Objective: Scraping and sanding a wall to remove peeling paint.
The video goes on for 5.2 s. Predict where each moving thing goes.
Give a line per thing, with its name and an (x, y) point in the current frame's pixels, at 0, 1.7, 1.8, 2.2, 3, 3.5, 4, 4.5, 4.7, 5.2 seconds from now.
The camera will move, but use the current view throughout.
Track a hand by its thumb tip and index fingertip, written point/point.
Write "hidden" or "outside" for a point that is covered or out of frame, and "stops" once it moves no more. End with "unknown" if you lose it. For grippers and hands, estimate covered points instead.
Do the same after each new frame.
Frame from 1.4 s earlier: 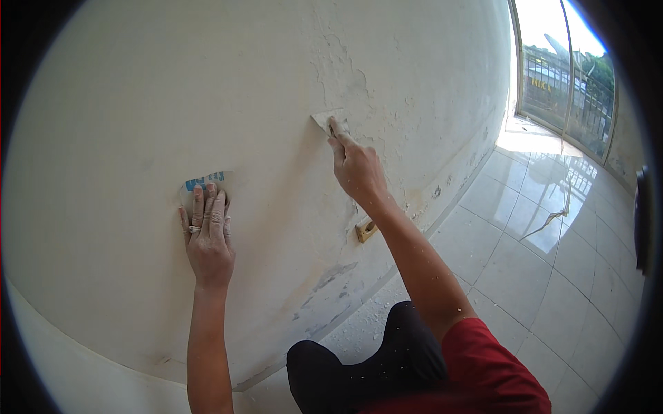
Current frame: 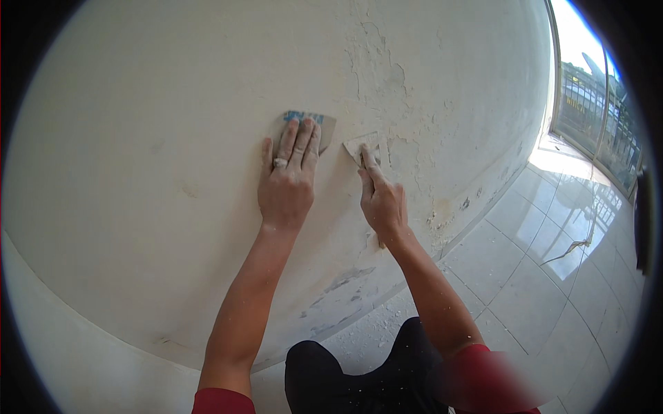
sandpaper sheet with blue print: (306, 131) outside (292, 20) (332, 189) (345, 225) (350, 98) (328, 111) (305, 126) (309, 155) (297, 102)
metal putty knife scraper: (366, 154) (358, 159) (365, 125) (383, 200) (399, 252) (411, 224) (362, 201) (361, 212) (363, 184) (366, 201)
left hand: (303, 153)/(312, 123) (290, 16)/outside outside (331, 206)/(340, 178) (345, 244)/(352, 221) (344, 125)/(349, 96) (282, 99)/(288, 70) (300, 158)/(316, 128) (306, 180)/(320, 152) (295, 132)/(311, 104)
right hand: (365, 168)/(366, 141) (362, 180)/(364, 153) (365, 150)/(367, 125) (384, 211)/(387, 191) (396, 263)/(401, 246) (406, 241)/(412, 224) (357, 222)/(359, 198) (357, 225)/(359, 202) (362, 209)/(363, 187) (363, 218)/(366, 194)

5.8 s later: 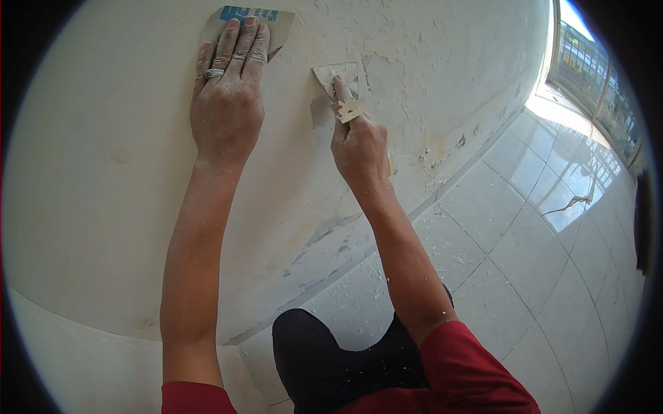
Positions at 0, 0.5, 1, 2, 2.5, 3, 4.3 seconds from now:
metal putty knife scraper: (340, 87) (339, 127) (333, 144) (357, 173) (412, 233) (439, 267) (409, 252)
right hand: (341, 119)/(339, 90) (342, 149)/(338, 124) (331, 166)/(327, 138) (362, 193)/(358, 171) (426, 133)/(432, 110) (452, 270)/(449, 270) (418, 253)/(410, 248)

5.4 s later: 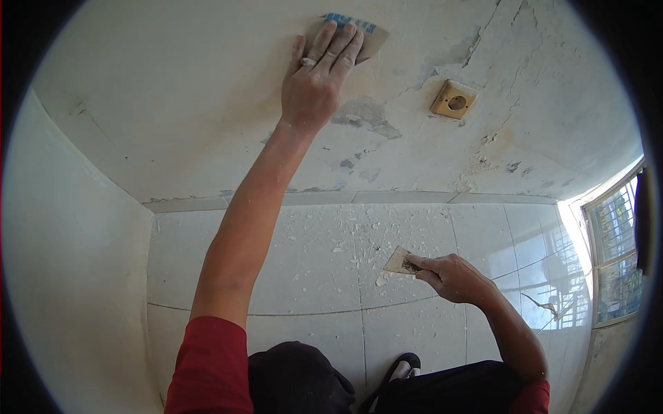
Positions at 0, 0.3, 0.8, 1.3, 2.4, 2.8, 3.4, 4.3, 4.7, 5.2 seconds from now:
sandpaper sheet with blue print: (345, 36) (361, 65) (351, 50) (339, 34) (330, 47) (304, 55) (269, 73) (270, 77) (311, 99) (301, 128)
metal putty knife scraper: (407, 264) (414, 265) (426, 164) (377, 105) (392, 100) (381, 105) (345, 113) (324, 119) (399, 141) (418, 165)
left hand: (337, 63)/(356, 39) (345, 90)/(367, 70) outside (338, 58)/(340, 32) (323, 78)/(337, 51) (303, 87)/(315, 60) (278, 98)/(283, 71) (275, 106)/(278, 78) (324, 113)/(329, 88) (297, 146)/(309, 127)
right hand: (419, 275)/(409, 259) (425, 274)/(416, 260) (432, 191)/(427, 159) (394, 131)/(375, 105) (394, 121)/(373, 100) (390, 128)/(370, 110) (368, 134)/(349, 119) (339, 143)/(314, 126) (406, 162)/(394, 139) (422, 183)/(412, 161)

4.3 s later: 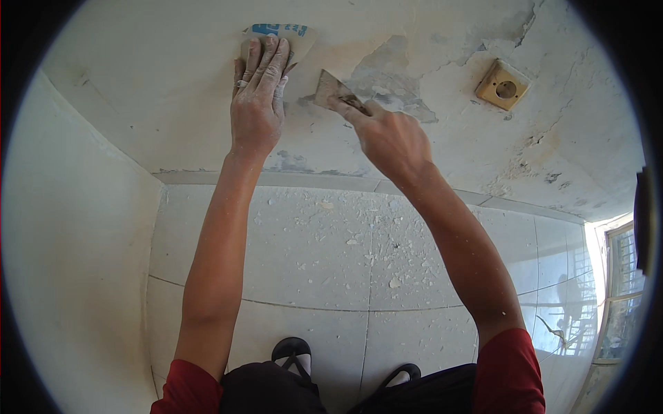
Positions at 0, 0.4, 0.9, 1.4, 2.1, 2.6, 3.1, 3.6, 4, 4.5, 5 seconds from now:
sandpaper sheet with blue print: (276, 46) (325, 72) (316, 106) (351, 17) (323, 20) (286, 44) (286, 43) (263, 47) (265, 51) (279, 45) (264, 56)
metal putty knife scraper: (341, 97) (427, 129) (446, 159) (423, 78) (394, 63) (376, 80) (405, 77) (363, 84) (357, 84) (379, 73) (322, 86)
left hand: (282, 78)/(284, 47) (341, 89)/(346, 61) (311, 126)/(324, 105) (342, 47)/(357, 19) (324, 50)/(332, 18) (288, 76)/(287, 44) (296, 75)/(292, 44) (282, 78)/(269, 46) (279, 80)/(272, 49) (287, 77)/(283, 45) (276, 83)/(272, 53)
right hand: (357, 125)/(329, 105) (434, 155)/(421, 126) (450, 181)/(441, 154) (430, 106)/(413, 74) (406, 97)/(384, 74) (405, 113)/(384, 93) (421, 101)/(396, 80) (399, 114)/(372, 95) (384, 115)/(361, 94) (397, 106)/(372, 91) (369, 112)/(342, 96)

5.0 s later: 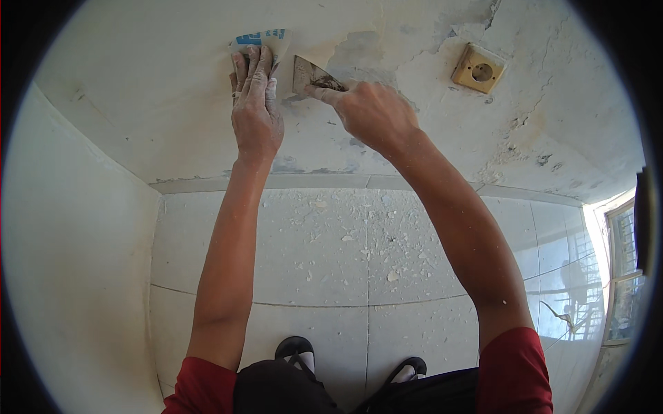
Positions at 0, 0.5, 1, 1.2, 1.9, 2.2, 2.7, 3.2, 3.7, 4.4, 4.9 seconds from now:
sandpaper sheet with blue print: (260, 51) (297, 66) (349, 55) (243, 103) (228, 99) (438, 45) (200, 90) (266, 75) (445, 51) outside (352, 36)
metal putty knife scraper: (317, 80) (362, 109) (417, 180) (438, 193) (458, 213) (445, 210) (453, 220) (442, 220) (423, 220) (445, 94) (421, 86)
left hand: (272, 77)/(269, 47) (305, 93)/(303, 66) (333, 81)/(344, 59) (256, 120)/(246, 99) (250, 117)/(238, 97) (407, 64)/(429, 45) (239, 94)/(214, 80) (267, 98)/(273, 73) (404, 71)/(439, 56) outside (338, 59)/(365, 36)
right hand: (364, 103)/(337, 89) (389, 133)/(365, 120) (428, 198)/(412, 185) (448, 212)/(434, 199) (468, 229)/(454, 217) (458, 228)/(444, 216) (464, 237)/(452, 226) (453, 237)/(440, 228) (435, 235)/(424, 230) (443, 121)/(438, 91) (418, 114)/(416, 80)

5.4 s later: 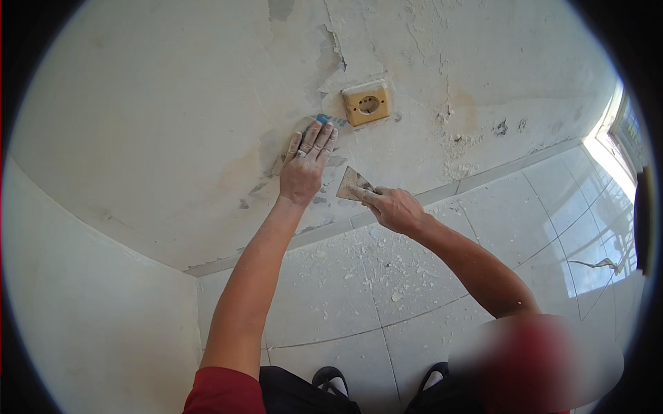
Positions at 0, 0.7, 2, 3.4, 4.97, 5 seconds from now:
sandpaper sheet with blue print: (324, 128) (320, 166) outside outside stops
metal putty knife scraper: (356, 187) (386, 203) (267, 144) (300, 148) (318, 162) (322, 170)
left hand: (316, 157)/(330, 132) (311, 183)/(325, 163) (183, 14)/outside (182, 25)/(207, 2) stops
right hand: (366, 203)/(350, 186) (397, 216)/(381, 201) (259, 142)/(275, 149) (282, 142)/(285, 148) (292, 149)/(289, 154) (299, 159)/(293, 162)

